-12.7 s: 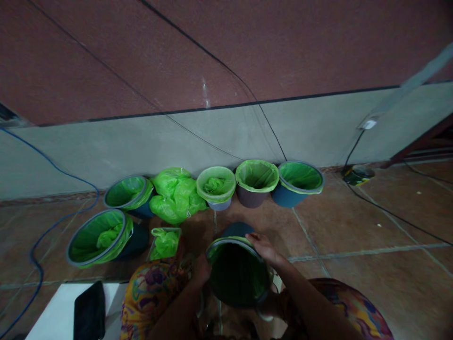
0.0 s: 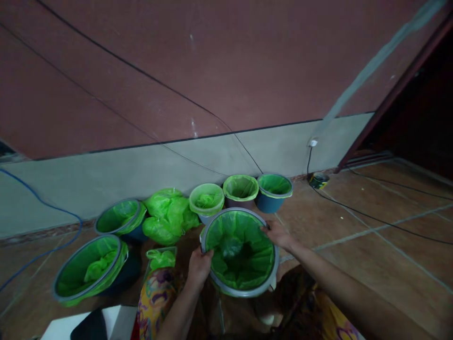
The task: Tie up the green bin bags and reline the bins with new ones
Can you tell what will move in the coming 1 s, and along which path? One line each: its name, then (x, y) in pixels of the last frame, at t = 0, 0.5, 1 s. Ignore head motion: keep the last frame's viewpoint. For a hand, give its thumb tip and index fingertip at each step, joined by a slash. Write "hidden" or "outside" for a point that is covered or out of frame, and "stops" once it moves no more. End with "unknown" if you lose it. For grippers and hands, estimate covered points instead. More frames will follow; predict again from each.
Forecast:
blue bin with green liner and grey rim: (239, 252) (270, 228) (302, 216)
left hand: (212, 251)/(215, 251) (247, 225)/(249, 225) (282, 210)/(281, 204)
right hand: (263, 228)/(262, 228) (291, 224)/(289, 228) (324, 223)/(324, 225)

